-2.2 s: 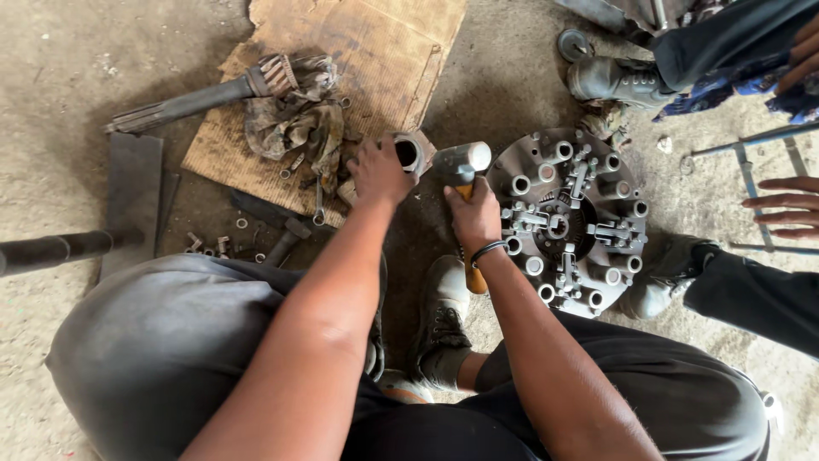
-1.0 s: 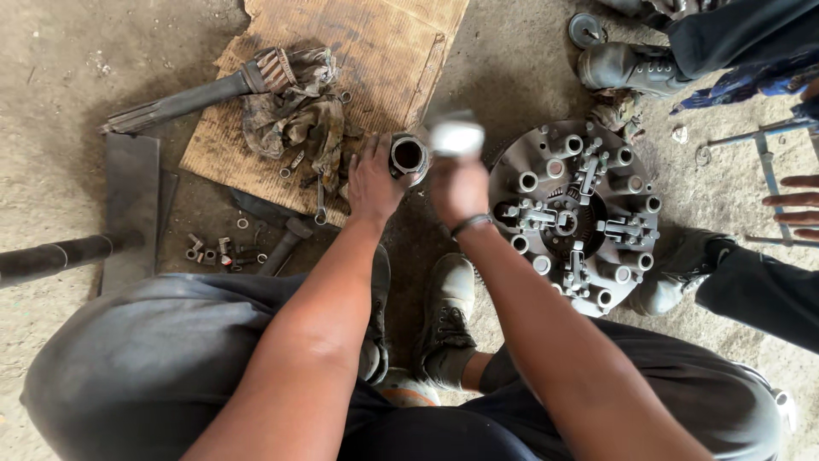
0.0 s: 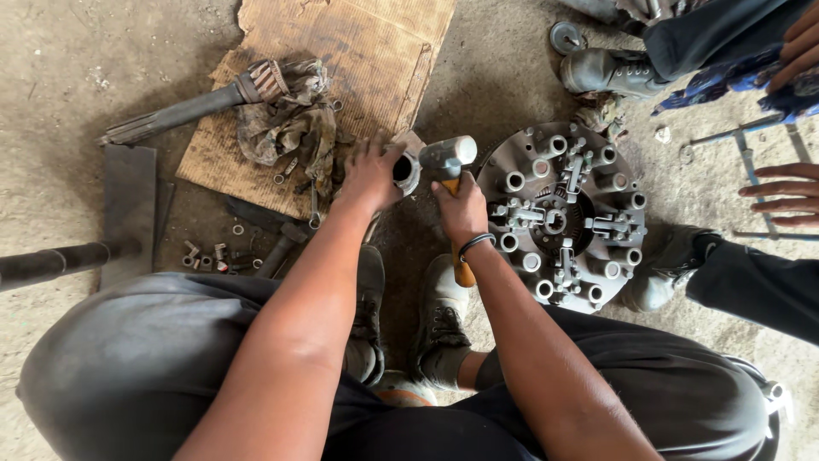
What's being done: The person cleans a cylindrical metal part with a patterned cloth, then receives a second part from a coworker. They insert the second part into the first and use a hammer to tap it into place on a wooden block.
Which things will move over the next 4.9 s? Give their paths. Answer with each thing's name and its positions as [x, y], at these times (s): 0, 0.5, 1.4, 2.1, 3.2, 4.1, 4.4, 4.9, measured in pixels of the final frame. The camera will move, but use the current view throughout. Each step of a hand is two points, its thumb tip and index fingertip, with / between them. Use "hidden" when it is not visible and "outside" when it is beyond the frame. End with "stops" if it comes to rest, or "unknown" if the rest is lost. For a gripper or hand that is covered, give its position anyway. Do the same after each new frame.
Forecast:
small sledgehammer with orange handle: [450, 186] [551, 100] [428, 175] [438, 181] [429, 162] [451, 164] [473, 141] [425, 185]
left hand: [399, 194]/[392, 136] [408, 197]/[371, 150] [395, 197]/[375, 141] [373, 182]/[373, 139] [359, 182]/[369, 151] [394, 196]/[369, 156] [393, 193]/[369, 159] [389, 195]/[375, 155]
right hand: [434, 185]/[452, 184] [499, 119]/[502, 118] [419, 181]/[441, 170] [423, 178]/[442, 178] [420, 171]/[442, 158] [433, 163]/[455, 157] [440, 153]/[448, 150] [422, 188]/[441, 178]

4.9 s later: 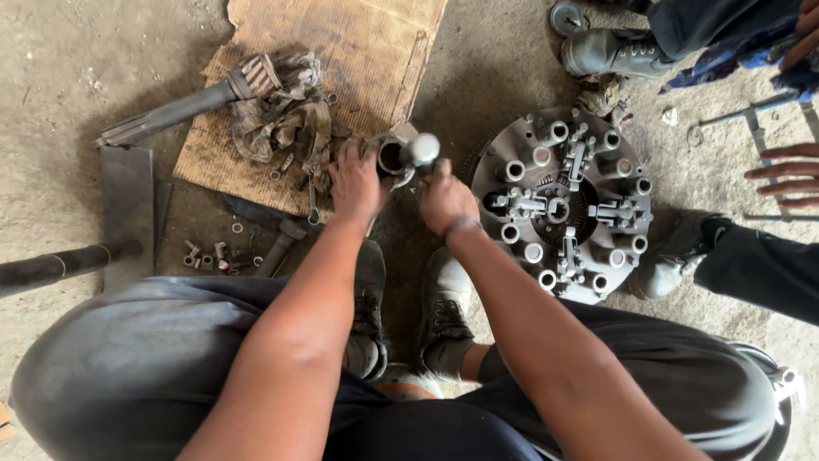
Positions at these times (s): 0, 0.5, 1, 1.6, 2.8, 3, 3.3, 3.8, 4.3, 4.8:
small sledgehammer with orange handle: [426, 173] [438, 177] [423, 153] [435, 161] [411, 155] [421, 122] [424, 149] [437, 138] [433, 163] [446, 189]
left hand: [391, 184]/[376, 143] [386, 176]/[368, 135] [388, 180]/[374, 141] [368, 171]/[381, 127] [386, 184]/[376, 147] [386, 181]/[376, 146] [374, 182]/[374, 144] [365, 161]/[370, 141] [364, 159]/[370, 144] [407, 170]/[370, 140]
right hand: [423, 176]/[443, 165] [423, 173]/[444, 166] [414, 151]/[433, 137] [424, 166]/[445, 158] [412, 154]/[428, 138] [413, 143]/[433, 131] [418, 162]/[437, 150] [423, 160]/[444, 145] [416, 180]/[434, 167] [430, 189]/[449, 185]

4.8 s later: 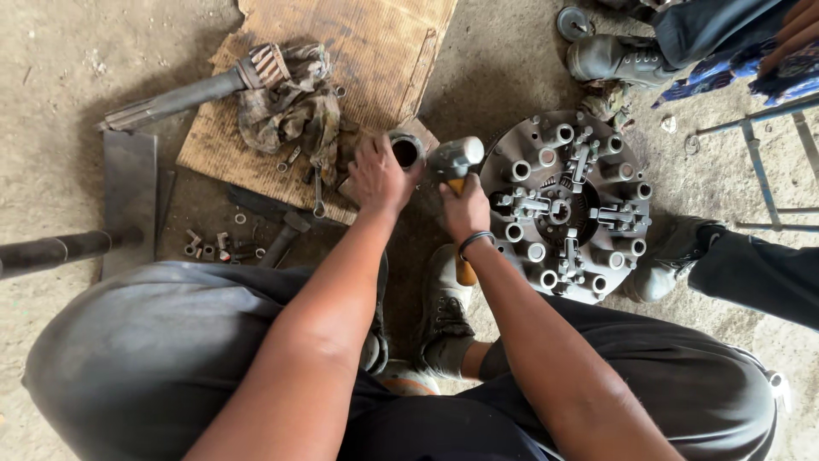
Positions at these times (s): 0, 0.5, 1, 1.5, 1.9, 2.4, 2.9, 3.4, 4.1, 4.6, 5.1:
small sledgehammer with orange handle: [456, 184] [455, 175] [464, 116] [450, 136] [444, 134] [455, 177] [462, 118] [437, 137] [462, 172] [405, 104] [456, 185]
cylindrical metal sleeve with bearing: [404, 154] [407, 152] [407, 156] [409, 155] [409, 153] [401, 150] [402, 156] [403, 154] [401, 149] [344, 134] [437, 84]
left hand: [418, 163]/[382, 130] [396, 171]/[397, 120] [406, 178]/[387, 141] [407, 177]/[387, 137] [406, 176]/[387, 137] [394, 168]/[383, 124] [388, 172]/[390, 137] [386, 169]/[388, 132] [407, 175]/[394, 126] [346, 130]/[337, 115] [381, 60]/[444, 63]
right hand: [440, 184]/[459, 181] [440, 176]/[460, 174] [438, 135]/[464, 119] [436, 135]/[456, 121] [433, 137]/[453, 123] [442, 180]/[461, 178] [443, 139]/[466, 126] [424, 146]/[445, 129] [453, 167]/[451, 172] [402, 135]/[404, 119] [461, 162]/[532, 72]

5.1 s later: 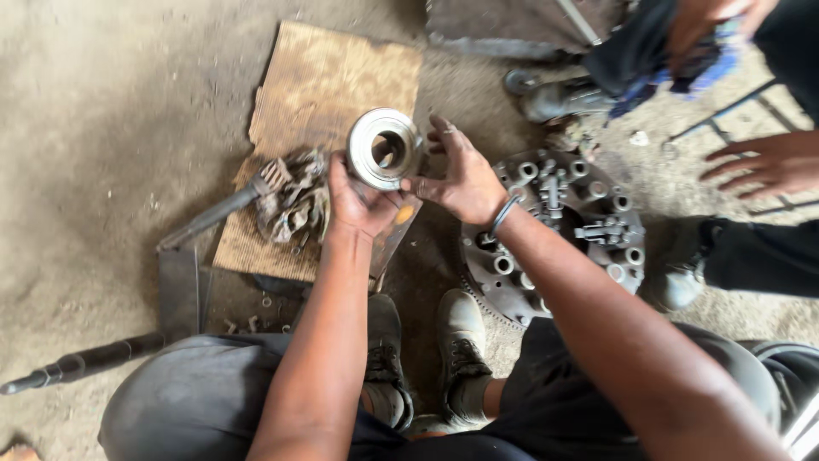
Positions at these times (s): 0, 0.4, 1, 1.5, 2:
cylindrical metal sleeve with bearing: [384, 149] [505, 229] [498, 243] [483, 237] [481, 247]
left hand: [341, 145]/[384, 134] [452, 179]/[523, 192] [447, 207]/[504, 204] [436, 207]/[487, 202] [434, 213]/[486, 210]
right hand: [407, 191]/[440, 119] [514, 274]/[551, 173] [504, 301]/[539, 228] [478, 288]/[505, 212] [486, 334]/[476, 278]

